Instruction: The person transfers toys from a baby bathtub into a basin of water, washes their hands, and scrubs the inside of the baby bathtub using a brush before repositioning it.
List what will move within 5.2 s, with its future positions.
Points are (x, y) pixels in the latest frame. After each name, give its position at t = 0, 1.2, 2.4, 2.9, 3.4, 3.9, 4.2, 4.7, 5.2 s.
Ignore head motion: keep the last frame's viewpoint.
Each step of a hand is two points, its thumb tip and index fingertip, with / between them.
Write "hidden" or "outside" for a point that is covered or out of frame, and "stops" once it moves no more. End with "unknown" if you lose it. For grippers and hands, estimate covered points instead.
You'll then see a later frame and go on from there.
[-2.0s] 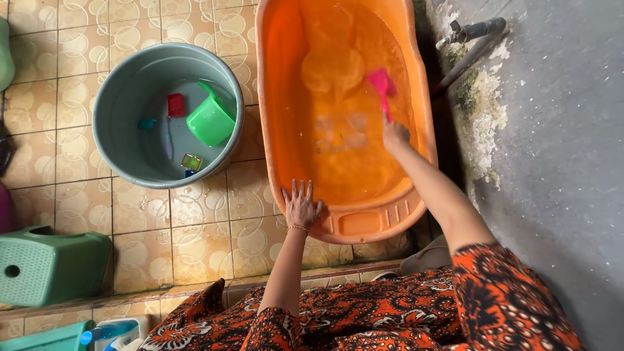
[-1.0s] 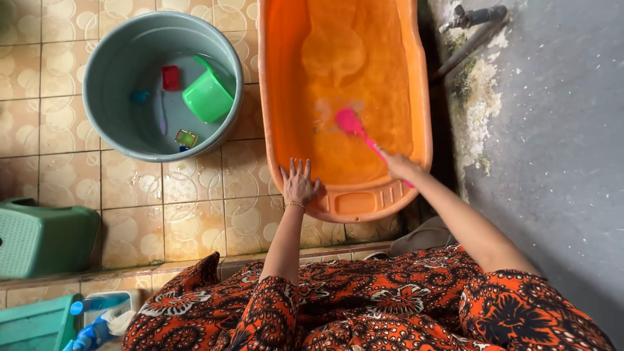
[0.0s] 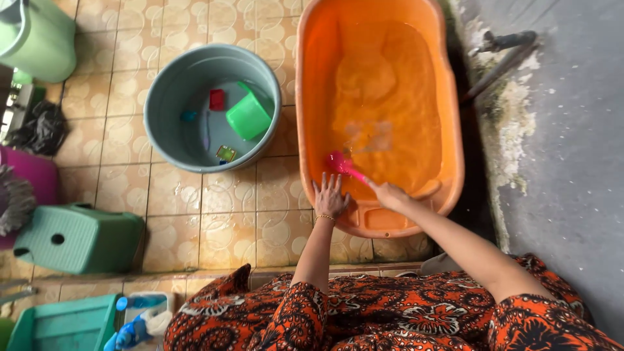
pink long-handled brush: (361, 177) (345, 106) (370, 103) (371, 77) (384, 92) (387, 99) (388, 84) (368, 97) (384, 96)
right hand: (382, 191)/(363, 175) (351, 127)/(350, 103) (386, 121)/(379, 104) (377, 99)/(373, 80) (392, 96)/(396, 93) (392, 114)/(390, 96) (391, 100)/(389, 82) (376, 115)/(374, 91) (391, 118)/(391, 99)

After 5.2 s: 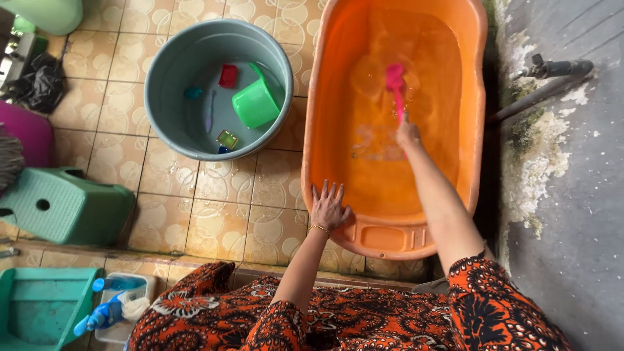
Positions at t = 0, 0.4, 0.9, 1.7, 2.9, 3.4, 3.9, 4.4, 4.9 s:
pink long-handled brush: (400, 102) (351, 105) (356, 149) (346, 102) (329, 209) (245, 215) (236, 229) stops
left hand: (348, 207)/(340, 184) (348, 207)/(339, 184) (348, 209)/(340, 185) (347, 206)/(339, 182) (257, 194)/(246, 169) (240, 213)/(225, 190) (259, 207)/(250, 183) (297, 156)/(291, 134) (273, 141)/(265, 137)
right hand: (403, 127)/(406, 106) (357, 134)/(362, 107) (366, 174)/(366, 152) (348, 126)/(358, 98) (390, 200)/(369, 163) (287, 215)/(284, 198) (287, 222)/(278, 209) (401, 168)/(405, 156) (304, 146)/(300, 120)

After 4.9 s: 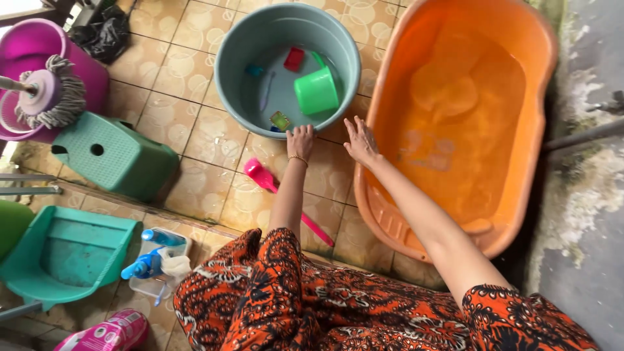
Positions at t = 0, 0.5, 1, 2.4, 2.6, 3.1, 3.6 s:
round grey-blue basin: (287, 70) (273, 82) (232, 108) stops
orange baby bathtub: (454, 125) (454, 125) (454, 125) (451, 133) (451, 131) (438, 121) (439, 119)
left hand: (316, 134)/(308, 128) (272, 154)/(272, 149) (233, 180)/(234, 172) (348, 188)/(347, 162) (341, 186)/(341, 159) (324, 178)/(327, 150) (327, 171)/(328, 148)
right hand: (345, 145)/(347, 119) (326, 148)/(333, 119) (303, 172)/(296, 144) (496, 217)/(515, 216) (494, 217)/(513, 218) (489, 206)/(518, 202) (486, 200)/(517, 195)

